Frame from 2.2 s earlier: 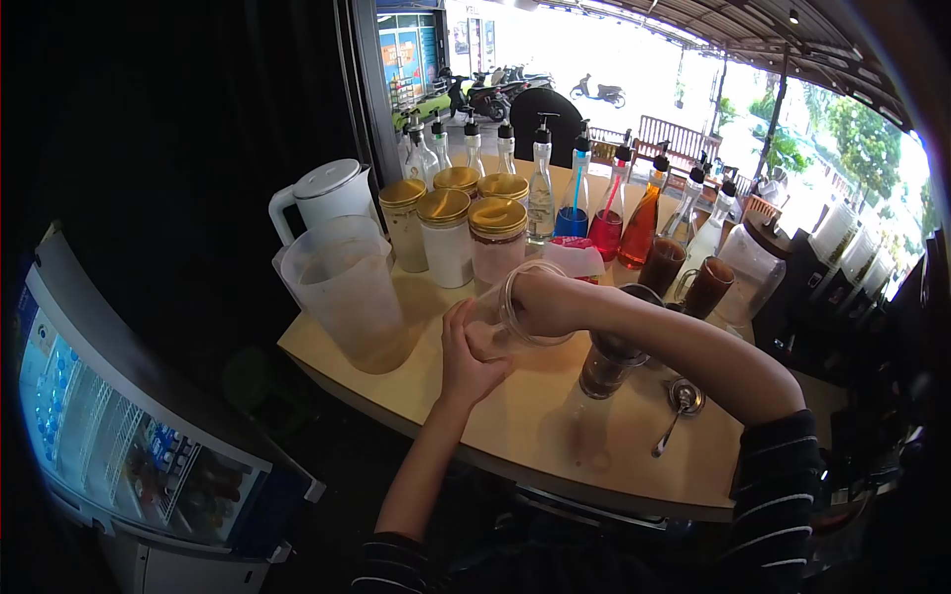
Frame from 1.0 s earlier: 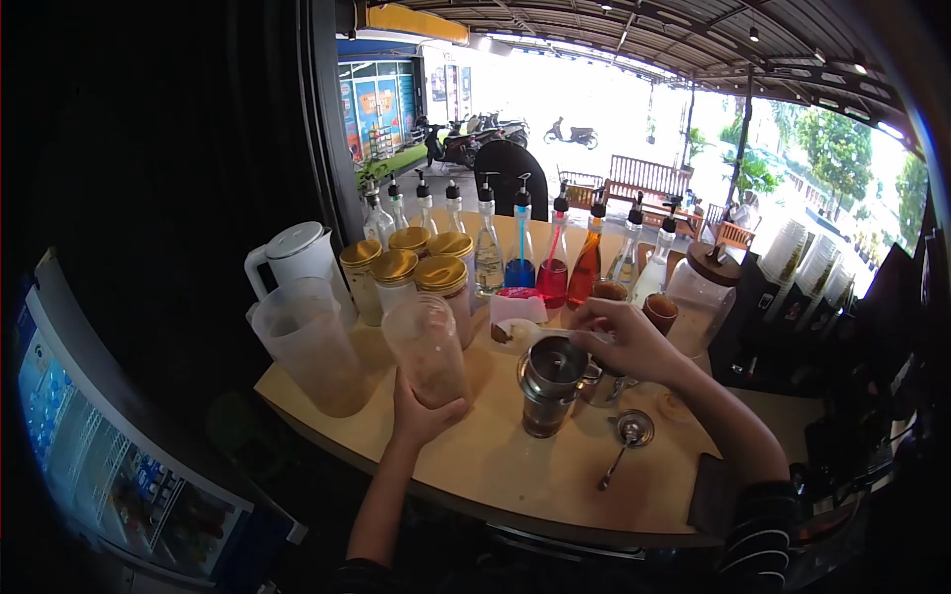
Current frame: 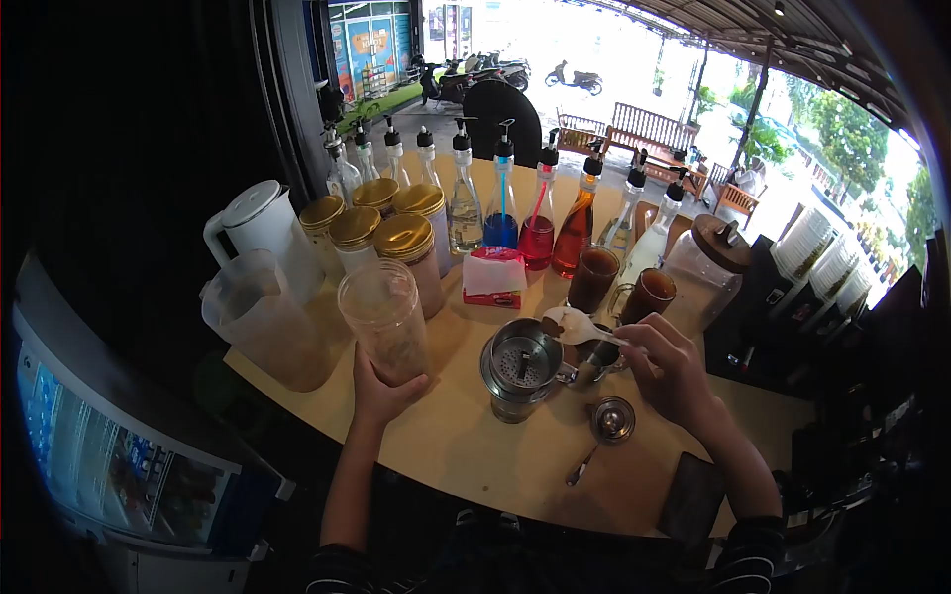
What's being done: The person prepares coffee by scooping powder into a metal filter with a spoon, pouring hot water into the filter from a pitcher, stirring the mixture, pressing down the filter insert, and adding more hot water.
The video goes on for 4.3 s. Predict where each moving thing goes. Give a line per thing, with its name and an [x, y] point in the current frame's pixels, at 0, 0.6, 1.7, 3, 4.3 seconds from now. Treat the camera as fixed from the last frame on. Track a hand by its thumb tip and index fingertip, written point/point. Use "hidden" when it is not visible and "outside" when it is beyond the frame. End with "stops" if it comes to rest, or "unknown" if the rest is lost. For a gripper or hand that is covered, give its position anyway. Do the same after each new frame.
white plastic scoop: [574, 325] [571, 322] [559, 318] [552, 316] [399, 354]
left hand: [425, 378]/[380, 329] [425, 377]/[381, 330] [425, 378]/[381, 332] [427, 381]/[375, 334] [519, 400]/[489, 336]
right hand: [623, 349]/[619, 336] [620, 345]/[615, 331] [606, 348]/[600, 332] [614, 381]/[597, 349] [638, 363]/[641, 348]

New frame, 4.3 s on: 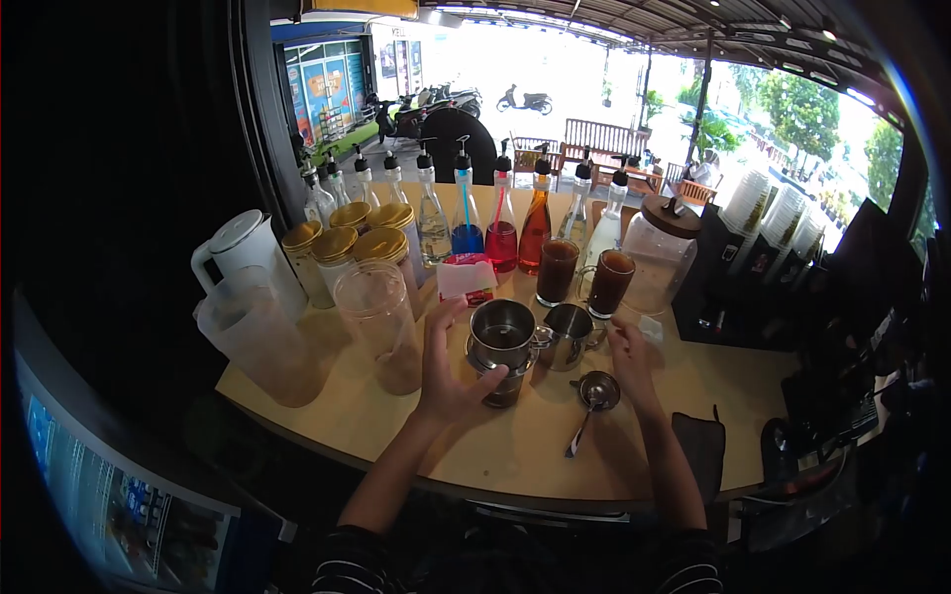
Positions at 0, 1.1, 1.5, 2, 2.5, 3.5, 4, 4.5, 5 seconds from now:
small steel pitcher: [565, 336] [578, 291] [556, 281] [539, 277] [532, 275] [543, 274] [530, 270] [559, 299] [557, 321]
left hand: [502, 362]/[467, 308] [519, 370]/[493, 311] stops
right hand: [610, 332]/[611, 320] [613, 262]/[628, 275] [589, 256]/[600, 255] [560, 252]/[580, 244] [548, 253]/[567, 243] [563, 252]/[581, 248] [544, 245]/[561, 238] [590, 274]/[603, 281] [585, 312]/[591, 317]

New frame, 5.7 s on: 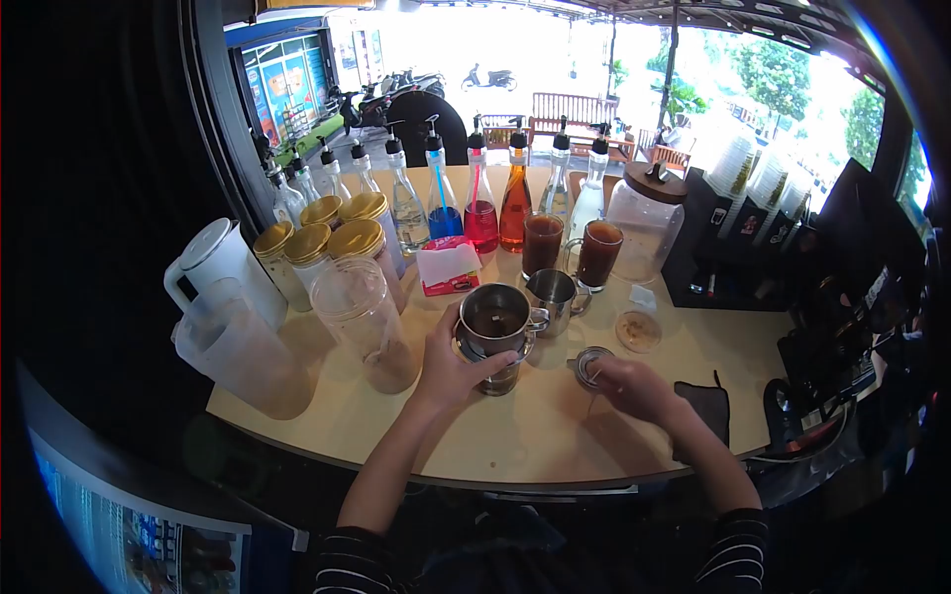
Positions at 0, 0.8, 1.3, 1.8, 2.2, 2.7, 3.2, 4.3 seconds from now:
metal spoon: [593, 389] [512, 288] [496, 297] [509, 285] [522, 303] [522, 299] [513, 300] [521, 288]
left hand: [516, 356]/[484, 297] [515, 356]/[483, 296] [515, 360]/[483, 296] [515, 360]/[480, 297] [519, 361]/[477, 306] [515, 367]/[482, 297] [530, 364]/[478, 291] [522, 348]/[458, 276]
right hand: [595, 385]/[595, 380] [520, 292]/[513, 287] [512, 292]/[503, 290] [516, 283]/[508, 284] [525, 310]/[516, 297] [529, 295]/[519, 295] [520, 294]/[511, 289] [525, 283]/[516, 284]

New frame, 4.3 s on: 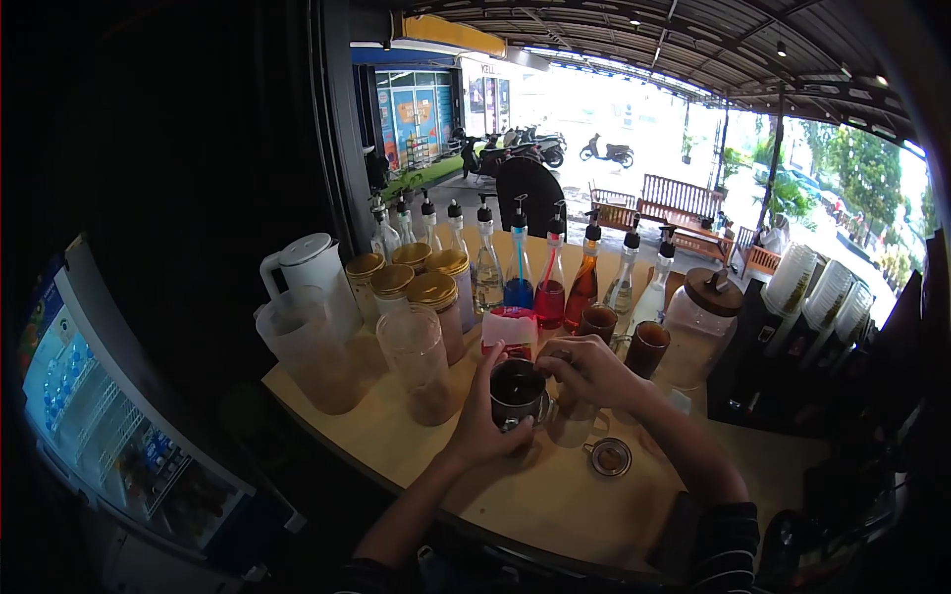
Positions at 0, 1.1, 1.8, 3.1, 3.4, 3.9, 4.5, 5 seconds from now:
left hand: [532, 418]/[495, 345] [526, 424]/[509, 368] [522, 427]/[511, 361] [518, 417]/[510, 355] [531, 416]/[508, 355] [532, 412]/[508, 351] [531, 409]/[515, 346] [525, 411]/[505, 344]
right hand: [544, 365]/[539, 364] [534, 367]/[526, 360] [523, 372]/[517, 368] [537, 360]/[532, 358] [535, 374]/[529, 369] [548, 375]/[540, 369] [558, 373]/[553, 365] [562, 373]/[554, 370]

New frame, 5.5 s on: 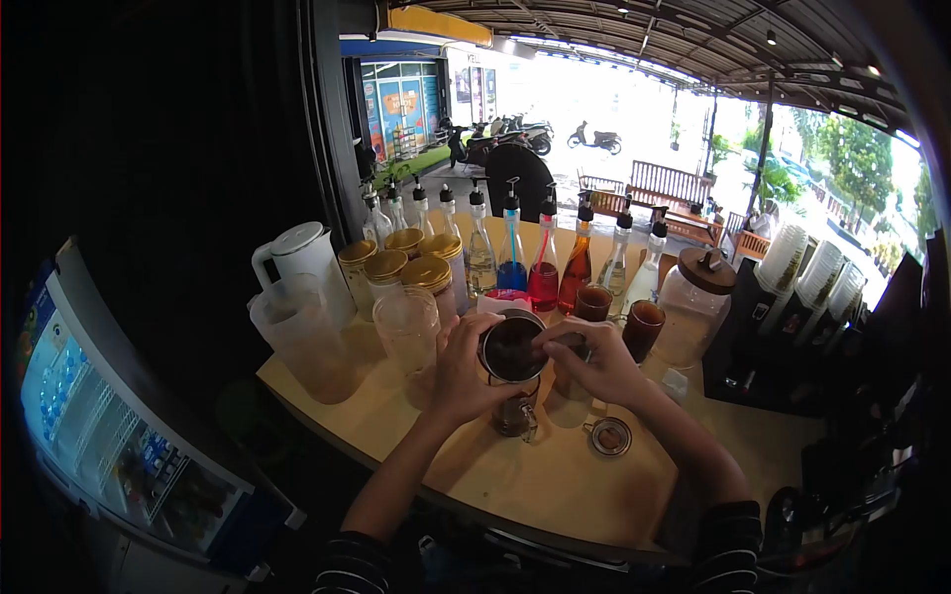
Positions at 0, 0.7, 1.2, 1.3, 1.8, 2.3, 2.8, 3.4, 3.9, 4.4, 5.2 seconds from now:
metal spoon: [536, 345] [541, 335] [540, 331] [533, 346] [540, 340] [550, 324] [535, 356] [531, 366] [536, 358] [536, 363] [547, 348]
left hand: [526, 388]/[501, 321] [516, 387]/[511, 316] [515, 387]/[501, 315] [518, 390]/[506, 314] [519, 391]/[524, 317] [528, 368]/[498, 313] [535, 375]/[501, 315] [529, 388]/[519, 315] [526, 389]/[520, 317] stops
right hand: [549, 347]/[541, 342] [546, 337]/[545, 325] [549, 330]/[548, 324] [542, 350]/[540, 344] [553, 334]/[549, 331] [559, 318]/[554, 318] [554, 374]/[544, 351] [554, 381]/[545, 361] [563, 374]/[548, 346] [555, 376]/[546, 364] [562, 339]/[557, 336]

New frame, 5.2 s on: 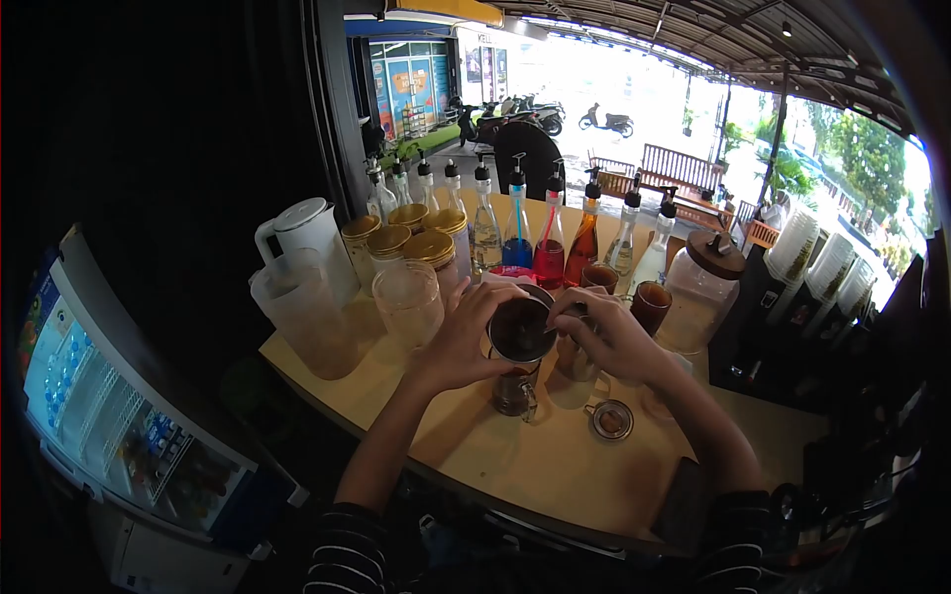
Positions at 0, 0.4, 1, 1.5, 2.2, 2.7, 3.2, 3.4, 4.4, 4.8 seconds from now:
metal coffee filter: [522, 327] [520, 324] [523, 324] [528, 326] [517, 341] stops
small steel pitcher: [576, 361] [576, 361] [576, 361] [576, 361] [576, 361] [576, 361] [576, 361] [587, 343] [497, 227] [469, 223]
metal spoon: [547, 325] [540, 323] [548, 314] [543, 313] [560, 312] [524, 317] [497, 300] [497, 312] [473, 310] [477, 309]
left hand: [520, 368]/[521, 297] [526, 366]/[512, 295] [525, 366]/[525, 289] [526, 371]/[534, 294] [524, 371]/[509, 304] [526, 352]/[521, 306] [509, 315]/[507, 308] [499, 313]/[500, 308] [473, 314]/[480, 308] [476, 315]/[483, 311]
right hand: [563, 316]/[558, 313] [548, 323]/[546, 318] [562, 318]/[556, 311] [553, 320]/[549, 316] [583, 293]/[578, 301] [536, 323]/[538, 319] [615, 343]/[619, 334] [608, 349]/[607, 353] [578, 262]/[591, 265] [559, 260]/[576, 258]

